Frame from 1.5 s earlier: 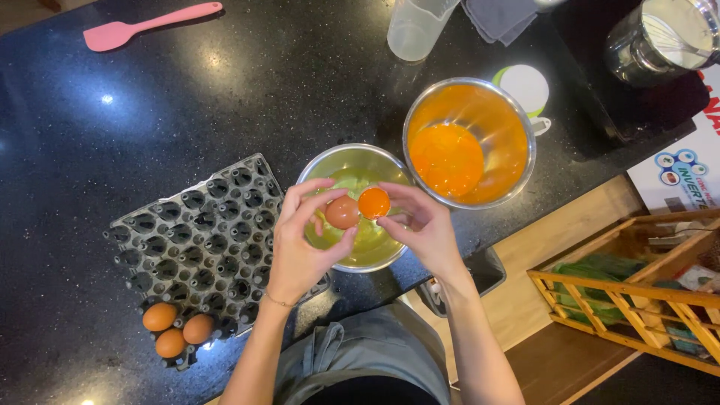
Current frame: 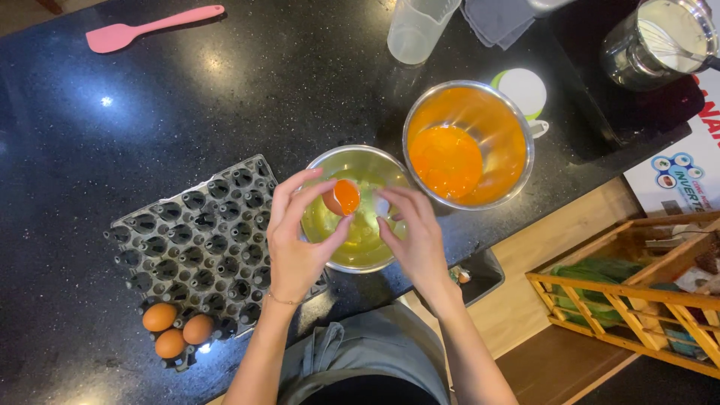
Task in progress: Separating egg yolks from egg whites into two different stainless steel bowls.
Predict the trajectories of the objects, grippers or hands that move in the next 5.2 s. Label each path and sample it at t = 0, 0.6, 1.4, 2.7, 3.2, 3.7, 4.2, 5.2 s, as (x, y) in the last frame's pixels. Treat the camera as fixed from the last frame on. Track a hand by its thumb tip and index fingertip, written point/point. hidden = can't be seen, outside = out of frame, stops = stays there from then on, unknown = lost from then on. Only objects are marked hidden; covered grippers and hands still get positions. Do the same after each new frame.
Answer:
cracked brown egg: (344, 198) (358, 200) (359, 198) (356, 204) (363, 205) (527, 271) hidden hidden
brown egg: (159, 317) (159, 317) (159, 317) (159, 317) (159, 317) (159, 317) (146, 323) (494, 258)
left hand: (347, 220)/(331, 183) (355, 223)/(342, 183) (347, 226)/(331, 187) (359, 223)/(343, 191) (357, 226)/(350, 190) (117, 299)/(103, 292) (174, 318)/(141, 326) (401, 273)/(405, 224)
right hand: (381, 221)/(382, 190) (376, 220)/(383, 183) (388, 215)/(397, 175) (420, 198)/(425, 176) (352, 228)/(374, 179) (511, 274)/(547, 266) (531, 235)/(541, 222) (495, 263)/(502, 251)

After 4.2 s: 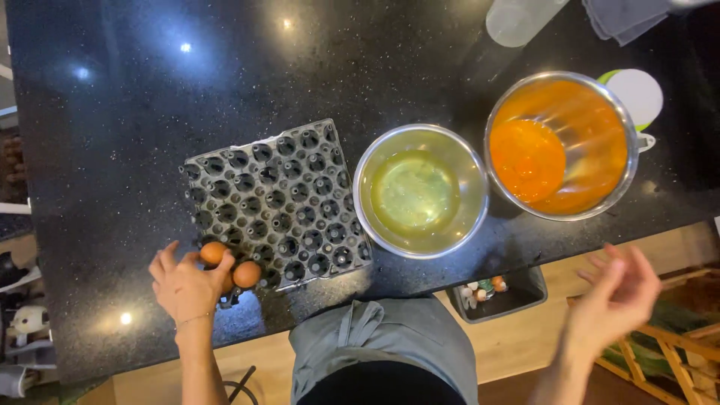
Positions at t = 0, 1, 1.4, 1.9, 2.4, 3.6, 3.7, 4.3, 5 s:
brown egg: (214, 254) (559, 277) (550, 267) (552, 255) (439, 184) (441, 179) (443, 180) (441, 176) (449, 176)
left hand: (231, 257)/(203, 257) (465, 265)/(484, 216) (414, 207)/(419, 178) (436, 217)/(442, 193) (427, 200)/(430, 169) (428, 193)/(426, 158) (427, 195)/(427, 160) (426, 194)/(427, 162) (440, 198)/(434, 158)
right hand: (615, 261)/(631, 250) (561, 282)/(570, 271) (533, 263)/(562, 264) (541, 259)/(565, 252) (439, 202)/(445, 174) (442, 203)/(456, 170) (445, 205)/(460, 171) (471, 204)/(499, 169) (445, 200)/(473, 173)

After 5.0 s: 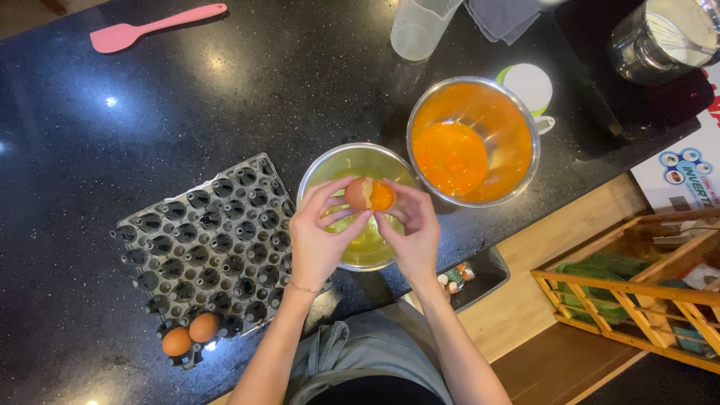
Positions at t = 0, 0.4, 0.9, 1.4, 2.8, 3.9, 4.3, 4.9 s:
left hand: (368, 216)/(353, 179) (353, 215)/(328, 178) (349, 219)/(336, 184) (345, 212)/(345, 179) (360, 218)/(339, 183) (339, 225)/(323, 192) (347, 216)/(325, 182) (363, 217)/(342, 182)
right hand: (376, 215)/(395, 184) (383, 212)/(400, 181) (385, 214)/(400, 179) (386, 213)/(402, 179) (381, 209)/(394, 180) (387, 206)/(407, 173) (385, 212)/(403, 177) (379, 217)/(389, 183)

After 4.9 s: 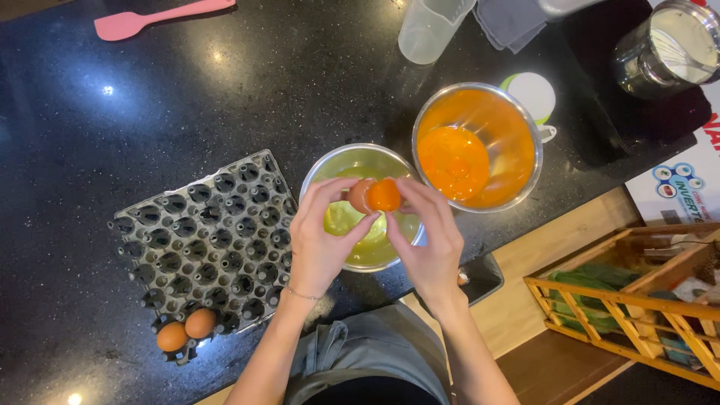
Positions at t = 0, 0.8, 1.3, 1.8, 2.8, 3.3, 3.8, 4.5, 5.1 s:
brown egg: (375, 196) (358, 191) (377, 196) (379, 197) (395, 207) (400, 211) (365, 241) (371, 211) (547, 260)
left hand: (374, 216)/(355, 180) (366, 214)/(343, 174) (370, 218)/(353, 181) (380, 219)/(363, 179) (378, 259)/(386, 217) (381, 266)/(386, 230) (369, 256)/(355, 233) (381, 229)/(361, 200) (213, 312)/(190, 285)
right hand: (390, 216)/(402, 182) (397, 225)/(397, 193) (393, 212)/(408, 177) (390, 217)/(404, 181) (408, 216)/(420, 179) (413, 216)/(429, 179) (477, 182)/(505, 147) (424, 211)/(435, 185) (552, 276)/(556, 253)

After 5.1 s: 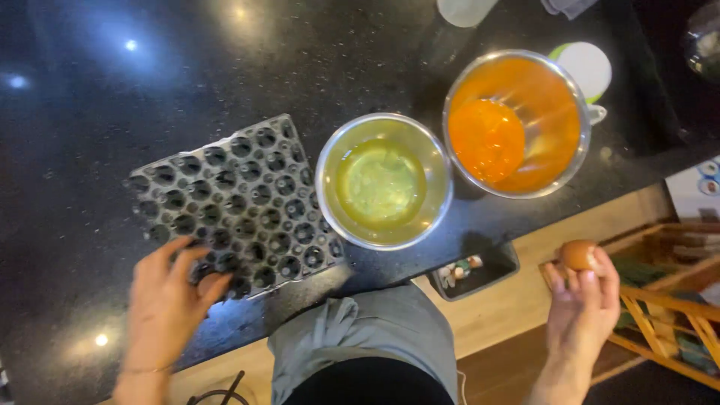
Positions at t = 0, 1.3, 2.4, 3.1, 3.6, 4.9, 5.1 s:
brown egg: hidden (500, 251) (385, 189) stops
left hand: (224, 280)/(202, 250) (389, 221)/(377, 188) (387, 207)/(391, 174) (389, 198)/(384, 169) (391, 195)/(382, 165) stops
right hand: (582, 273)/(589, 249) (494, 251)/(519, 245) (395, 208)/(402, 179) (391, 198)/(400, 176) (394, 197)/(401, 172) stops

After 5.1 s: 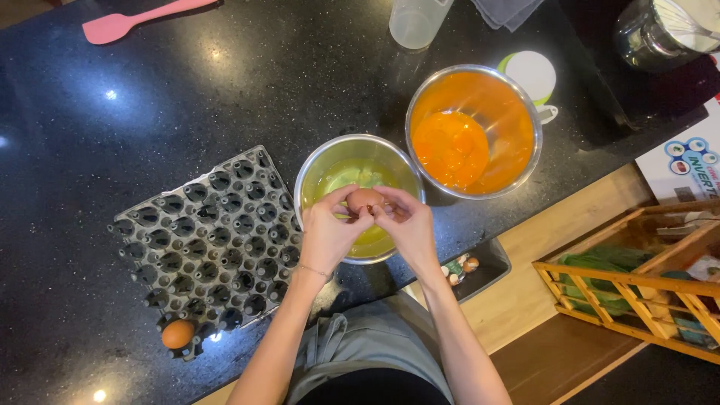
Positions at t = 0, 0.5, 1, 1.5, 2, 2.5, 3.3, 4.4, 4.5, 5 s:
brown egg: (366, 201) (370, 200) (368, 204) (368, 199) (370, 197) (373, 193) (369, 186) (363, 185) stops
left hand: (369, 214)/(354, 186) (369, 210)/(361, 189) (369, 215)/(364, 188) (359, 207)/(361, 182) (358, 207)/(357, 178) (359, 202)/(357, 175) (360, 205)/(345, 171) (353, 202)/(339, 166) stops
right hand: (373, 210)/(374, 189) (376, 212)/(380, 186) (376, 215)/(378, 189) (381, 209)/(382, 185) (388, 211)/(390, 185) (391, 208)/(396, 183) (391, 202)/(396, 177) (389, 201)/(392, 175) stops

